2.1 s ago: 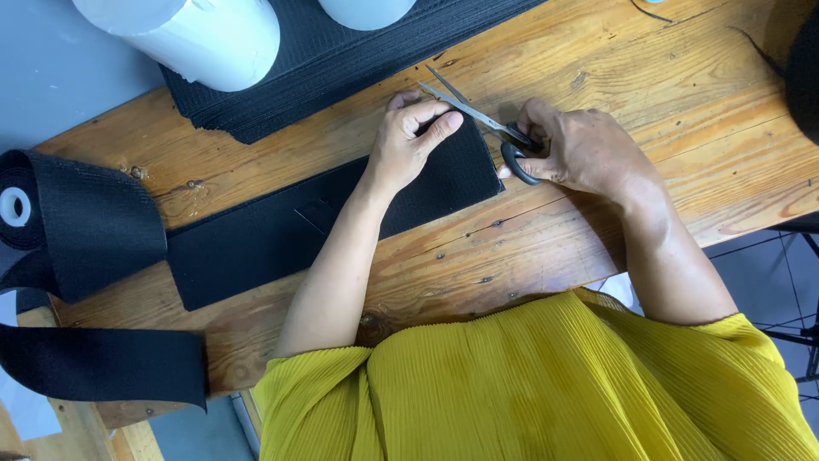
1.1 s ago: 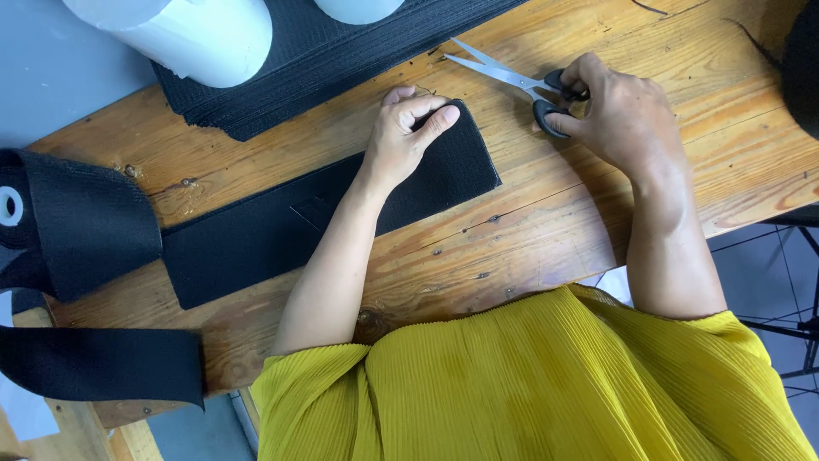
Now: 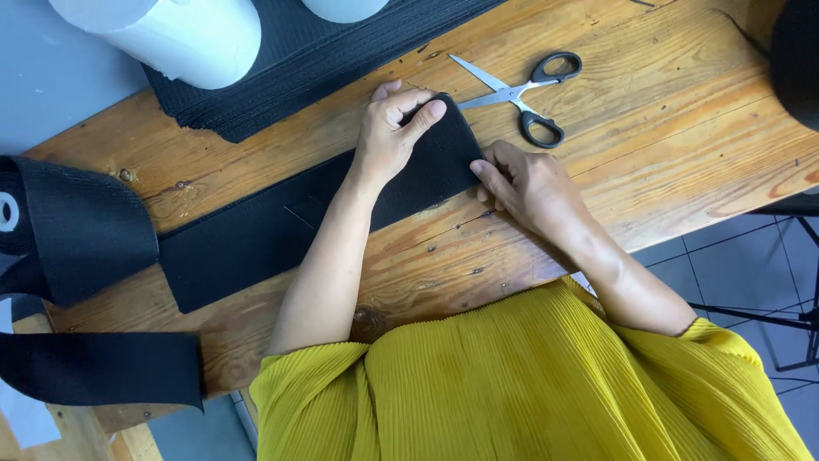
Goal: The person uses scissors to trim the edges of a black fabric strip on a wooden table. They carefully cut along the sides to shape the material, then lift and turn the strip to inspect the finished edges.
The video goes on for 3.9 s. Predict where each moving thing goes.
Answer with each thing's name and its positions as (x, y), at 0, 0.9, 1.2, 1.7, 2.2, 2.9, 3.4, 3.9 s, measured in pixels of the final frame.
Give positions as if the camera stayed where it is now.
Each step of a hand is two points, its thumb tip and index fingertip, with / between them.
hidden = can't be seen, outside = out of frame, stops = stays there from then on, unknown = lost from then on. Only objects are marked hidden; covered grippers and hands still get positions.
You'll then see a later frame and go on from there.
black fabric strip: (314, 211) (314, 212) (314, 213) (316, 213) (316, 214) (313, 222) (317, 226) (374, 266)
left hand: (444, 107)/(441, 114) (437, 107)/(435, 113) (435, 105)/(436, 96) (434, 102)/(437, 98) (434, 101)/(436, 96) (436, 96)/(435, 109) (436, 92)/(436, 100) (378, 120)/(383, 124)
right hand: (474, 165)/(488, 183) (472, 167)/(485, 174) (476, 170)/(488, 178) (468, 182)/(488, 184) (475, 172)/(486, 185) (476, 165)/(486, 175) (479, 156)/(488, 166) (462, 155)/(461, 159)

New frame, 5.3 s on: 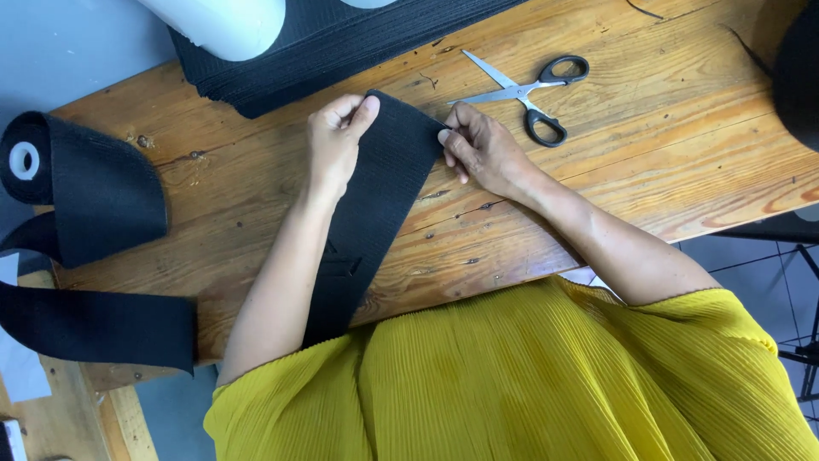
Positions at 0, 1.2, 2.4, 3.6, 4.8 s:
left hand: (374, 101)/(379, 107) (441, 121)/(429, 123) (437, 125)/(431, 123) (407, 116)/(403, 109) (412, 123)/(401, 110)
right hand: (444, 137)/(443, 145) (440, 136)/(446, 145) (432, 139)/(444, 143) (436, 135)/(447, 144) (535, 115)/(544, 93)

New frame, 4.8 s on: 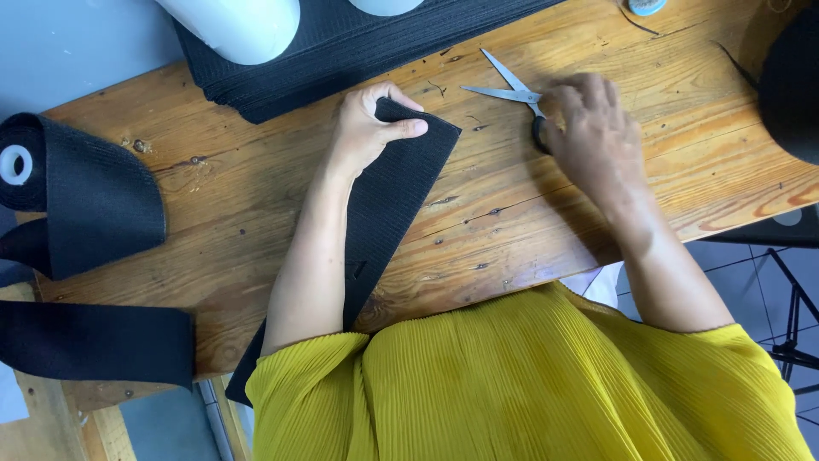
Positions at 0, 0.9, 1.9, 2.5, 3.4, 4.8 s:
black-handled scissors: (531, 97) (531, 100) (465, 164) (461, 157) stops
left hand: (426, 128)/(415, 114) (424, 127)/(410, 112) (417, 122)/(401, 110) stops
right hand: (544, 121)/(552, 100) (548, 136)/(576, 106) (464, 204)/(479, 197) (459, 196)/(478, 189) (458, 195)/(479, 185) (458, 198)/(484, 185)

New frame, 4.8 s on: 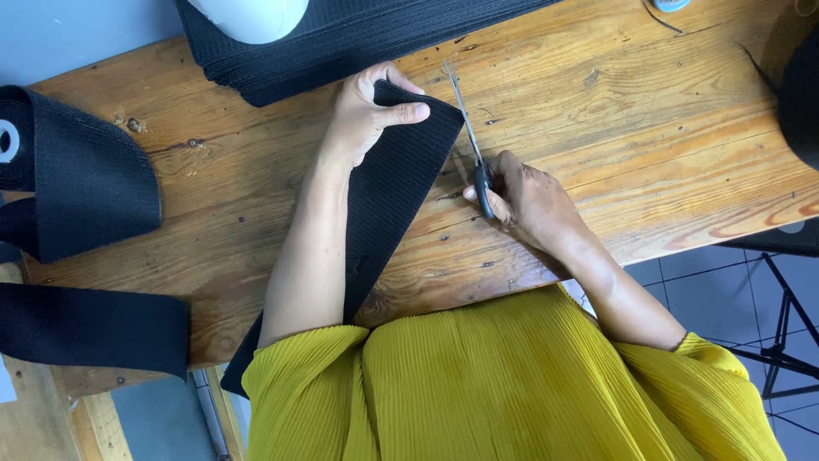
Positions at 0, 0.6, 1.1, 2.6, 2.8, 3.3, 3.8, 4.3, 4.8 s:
right hand: (468, 194)/(495, 181) (472, 191)/(500, 178) (482, 197)/(490, 206) (461, 192)/(495, 183) (460, 190)/(495, 183) (459, 192)/(497, 182) (460, 192)/(497, 183) (465, 192)/(503, 181) (478, 190)/(511, 179)

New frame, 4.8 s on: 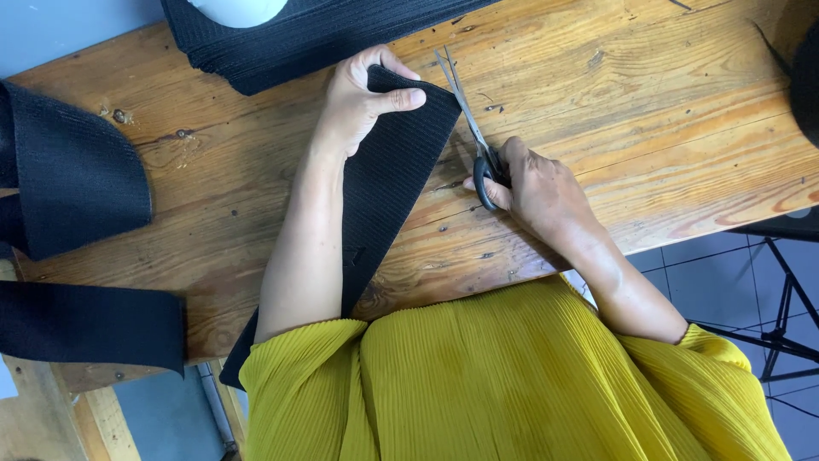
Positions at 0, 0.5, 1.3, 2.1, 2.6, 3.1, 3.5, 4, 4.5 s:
right hand: (477, 179)/(511, 167) (494, 193)/(511, 177) (460, 184)/(490, 171) (457, 182)/(495, 171) (455, 179)/(496, 170) (470, 186)/(493, 181) (462, 183)/(486, 180) stops

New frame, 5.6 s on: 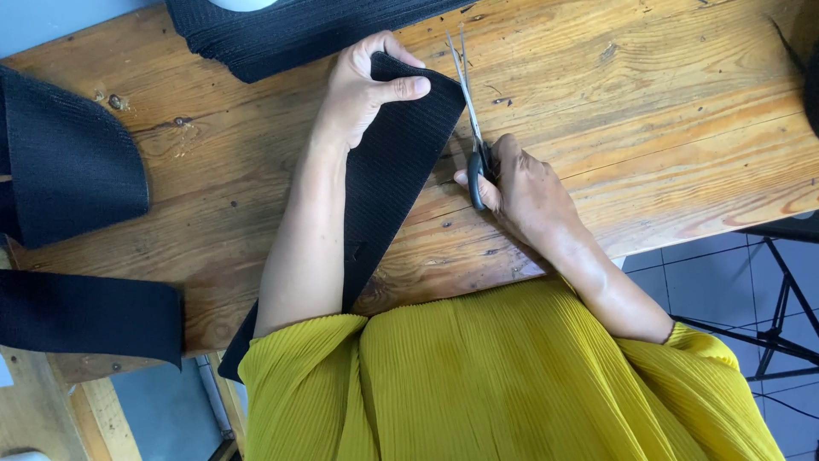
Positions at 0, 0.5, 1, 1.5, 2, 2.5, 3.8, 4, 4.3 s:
black-handled scissors: (476, 131) (476, 130) (494, 135) (481, 136) (478, 138) (480, 137) (485, 123) stops
right hand: (457, 175)/(497, 167) (460, 177)/(500, 165) (483, 178)/(507, 170) (476, 189)/(497, 176) (471, 183)/(493, 178) (467, 180)/(501, 168) (491, 163)/(499, 175) (485, 166)/(498, 177) (483, 164)/(494, 176)

